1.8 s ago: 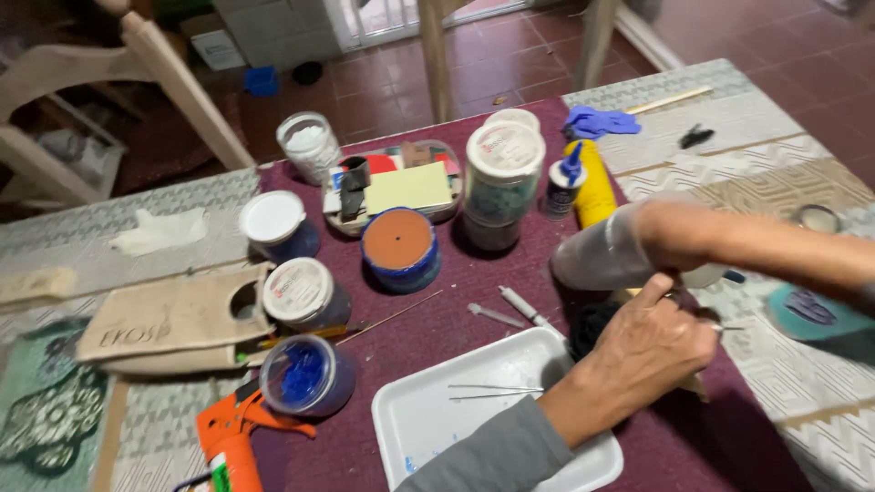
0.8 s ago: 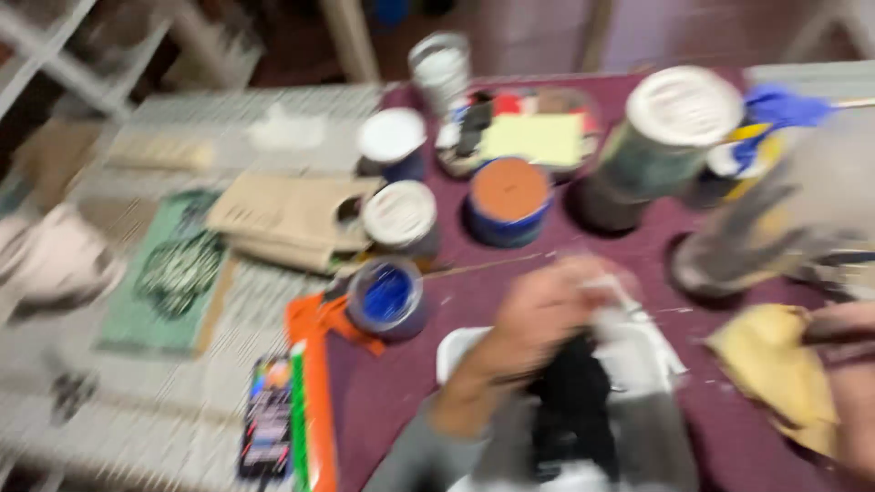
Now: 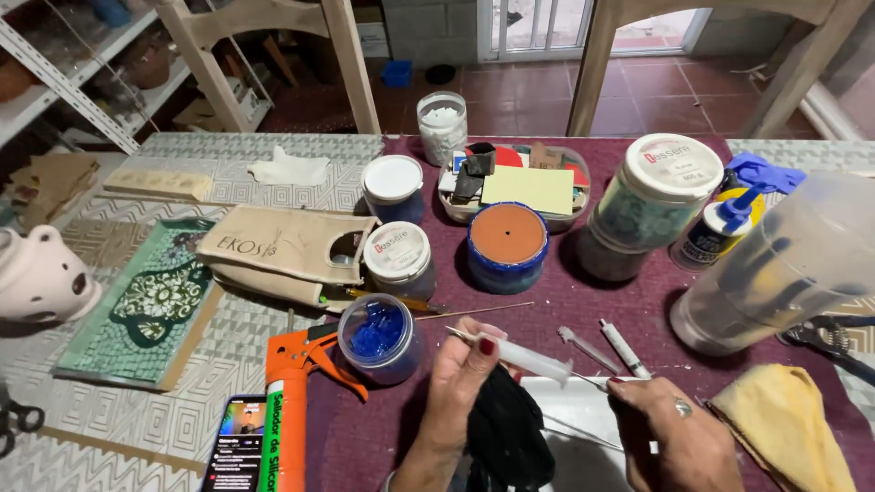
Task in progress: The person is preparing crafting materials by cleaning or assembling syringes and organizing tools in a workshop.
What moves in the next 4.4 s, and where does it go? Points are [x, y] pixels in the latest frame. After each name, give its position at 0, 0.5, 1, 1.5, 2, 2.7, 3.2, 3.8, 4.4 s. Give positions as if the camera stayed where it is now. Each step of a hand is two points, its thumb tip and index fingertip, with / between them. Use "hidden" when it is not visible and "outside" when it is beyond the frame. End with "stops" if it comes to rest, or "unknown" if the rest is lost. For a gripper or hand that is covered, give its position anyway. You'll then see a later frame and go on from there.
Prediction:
large clear syringe barrel: [528, 359] [532, 371] [535, 385] [527, 403] [545, 379] [530, 398] [530, 402] [541, 382] [533, 379]
black cloth: [509, 430] [511, 430] [501, 434] [492, 444] [523, 440] [501, 448] [497, 454] [519, 434] [515, 434]
thin white-handled metal tool: [593, 383] [592, 393] [577, 414] [566, 454] [594, 405] [569, 437] [568, 456] [587, 419] [579, 417]
left hand: [493, 347]/[501, 342] [503, 361]/[510, 365] [507, 370]/[518, 376] [501, 378]/[514, 380] [522, 368]/[535, 367] [507, 381]/[520, 385] [502, 381]/[514, 391] [510, 357]/[517, 363] [499, 351]/[510, 362]
right hand: [624, 414]/[618, 390] [609, 404]/[595, 375] [583, 424]/[577, 442] [578, 451]/[579, 474] [603, 405]/[590, 380] [578, 440]/[587, 480] [579, 447]/[595, 481] [594, 409]/[604, 422] [594, 409]/[601, 426]

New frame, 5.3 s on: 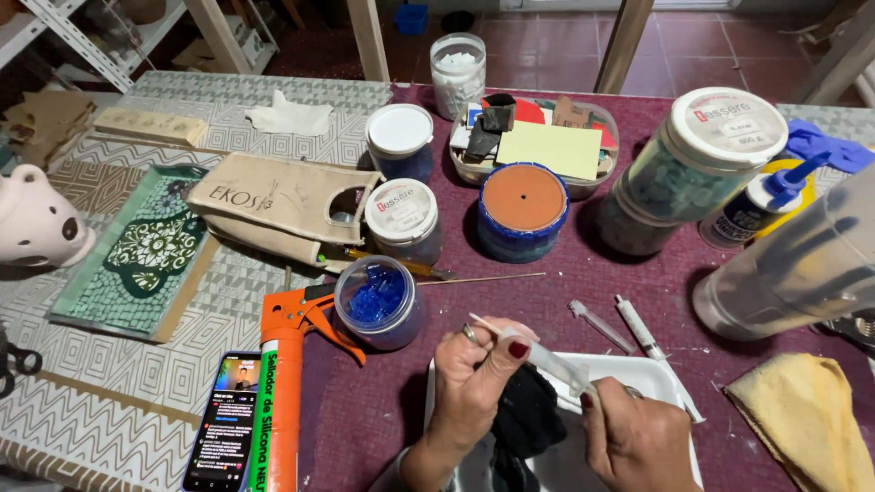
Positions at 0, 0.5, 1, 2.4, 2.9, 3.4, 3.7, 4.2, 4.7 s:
large clear syringe barrel: [550, 362] [538, 379] [536, 384] [534, 378] [551, 372] [542, 357] [534, 355] [555, 364] [534, 383]
black cloth: [525, 417] [496, 427] [492, 430] [505, 426] [536, 423] [527, 412] [510, 414] [526, 424] [492, 429]
thin white-handled metal tool: [589, 390] [569, 420] [568, 427] [577, 419] [587, 410] [585, 396] [586, 397] [592, 393] [565, 424]
left hand: [524, 344]/[534, 349] [512, 352]/[527, 355] [505, 347]/[525, 357] [511, 338]/[522, 353] [527, 349]/[534, 348] [518, 336]/[519, 337] [504, 331]/[514, 332] [529, 349]/[536, 349] [513, 357]/[524, 365]
right hand: [596, 396]/[594, 411] [577, 422]/[595, 465] [579, 430]/[599, 470] [587, 433]/[582, 441] [589, 407]/[601, 418] [594, 401]/[612, 416] [600, 408]/[608, 423] [594, 404]/[595, 419] [569, 430]/[589, 464]

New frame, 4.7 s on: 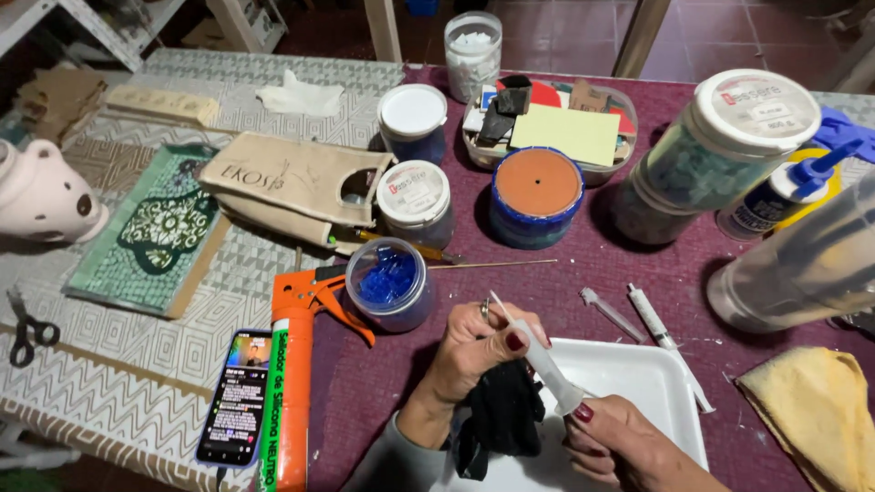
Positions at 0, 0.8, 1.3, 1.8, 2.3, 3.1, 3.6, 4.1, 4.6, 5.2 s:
large clear syringe barrel: [547, 369] [547, 379] [544, 379] [546, 368] [509, 320] [488, 319] [506, 310] [514, 309] [526, 317] [560, 335]
black cloth: [503, 413] [499, 421] [497, 419] [498, 417] [483, 383] [465, 383] [480, 374] [497, 374] [508, 380] [533, 394]
thin white-handled metal tool: [574, 413] [574, 431] [576, 430] [579, 415] [588, 373] [622, 298] stops
metal tweezers: hidden [595, 400] [595, 400] [595, 400] [595, 400] [595, 400] [563, 374] [620, 349] [623, 353] [624, 359]
left hand: [527, 342]/[538, 351] [518, 341]/[538, 350] [514, 341]/[528, 351] [513, 325]/[535, 339] [479, 296]/[495, 295] [455, 288]/[468, 283] [472, 285]/[483, 287] [475, 290]/[485, 285] [487, 293]/[499, 292] [525, 315]/[535, 313]
right hand: [579, 418]/[598, 453] [586, 430]/[612, 469] [584, 432]/[607, 474] [589, 421]/[611, 456] [621, 399]/[634, 424] [633, 344]/[635, 326] [599, 400]/[584, 381] [656, 384]/[638, 348] [644, 386]/[638, 348] [635, 396]/[622, 363]

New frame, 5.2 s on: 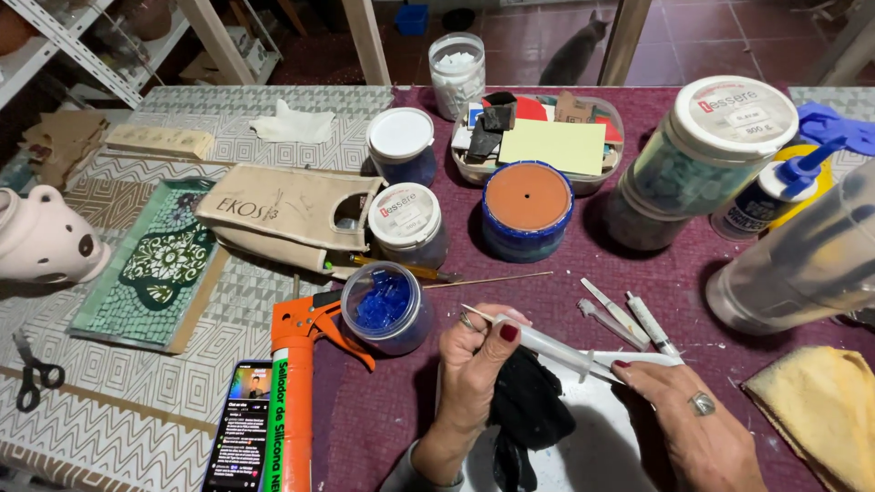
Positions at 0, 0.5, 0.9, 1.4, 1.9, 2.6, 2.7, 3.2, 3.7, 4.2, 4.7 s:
large clear syringe barrel: [550, 348] [564, 359] [563, 365] [557, 371] [554, 372] [550, 370] [550, 370] [548, 367] [546, 367] stops
black cloth: [526, 410] [542, 419] [538, 420] [526, 422] [523, 424] [518, 421] [518, 422] [515, 421] [514, 420] stops
metal tweezers: [606, 374] [607, 381] [608, 388] [596, 392] [593, 392] [590, 394] stops
left hand: [514, 330]/[524, 328] [535, 347]/[540, 340] [535, 348]/[545, 346] [524, 355]/[531, 352] [519, 353]/[519, 351] [517, 352]/[516, 349] [516, 351]/[516, 348] [512, 348]/[518, 344] [511, 345]/[516, 342] [509, 342]/[515, 339] [504, 339]/[513, 336]
right hand: [630, 406]/[614, 373] [635, 424]/[614, 380] [630, 414]/[612, 383] [611, 406]/[604, 391] [605, 407]/[596, 391] stops

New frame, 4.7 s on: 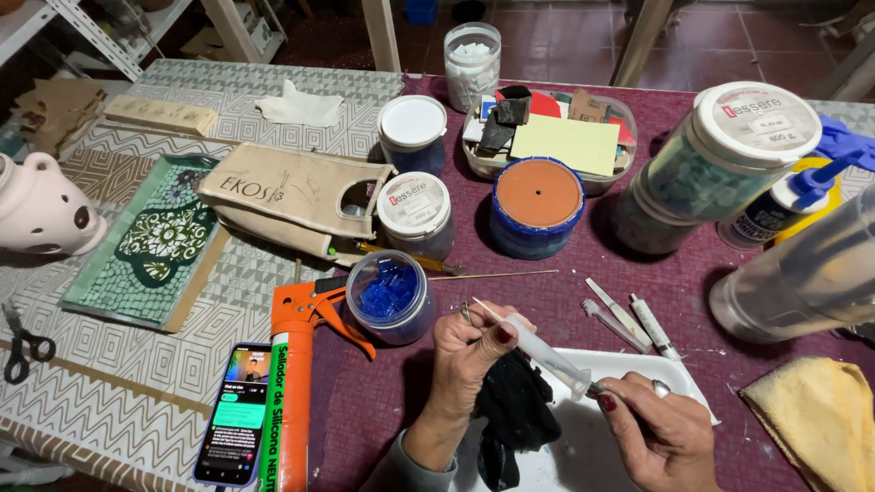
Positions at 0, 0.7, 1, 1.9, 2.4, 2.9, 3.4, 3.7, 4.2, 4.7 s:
large clear syringe barrel: [550, 358] [545, 356] [541, 352] [550, 340] [565, 355] [563, 356] [553, 352] [553, 352] [546, 352] [538, 333]
black cloth: [515, 410] [511, 411] [510, 408] [519, 404] [540, 410] [536, 411] [525, 404] [525, 405] [517, 405] [522, 395]
metal tweezers: [595, 390] [592, 388] [590, 386] [599, 364] [600, 377] [606, 380] [597, 378] [596, 379] [592, 381] [598, 363]
left hand: [513, 333]/[520, 331] [507, 325]/[522, 328] [503, 323]/[515, 326] [518, 326]/[522, 323] [533, 335]/[534, 334] [526, 330]/[539, 334] [516, 325]/[528, 328] [515, 325]/[526, 326] [505, 320]/[516, 323] [500, 310]/[511, 314]
right hand: [603, 405]/[596, 385] [605, 405]/[595, 389] [605, 404]/[594, 388] [611, 386]/[604, 355] [619, 403]/[605, 360] [618, 389]/[614, 374] [609, 387]/[604, 378] [610, 391]/[604, 377] [607, 395]/[600, 382] [615, 380]/[617, 353]

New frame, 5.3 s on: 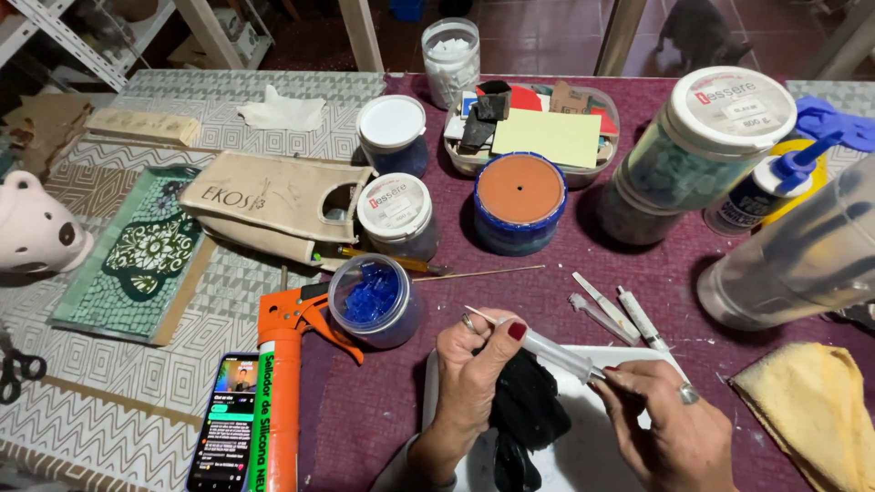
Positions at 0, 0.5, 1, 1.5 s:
black cloth: [528, 413] [534, 411] [528, 429] [515, 430]
left hand: [519, 331]/[524, 331] [533, 343]/[534, 335] [528, 356]/[549, 352] [512, 346]/[538, 355]
right hand: [603, 385]/[614, 377] [606, 390]/[599, 378] [603, 399]/[590, 392] [597, 399]/[588, 391]

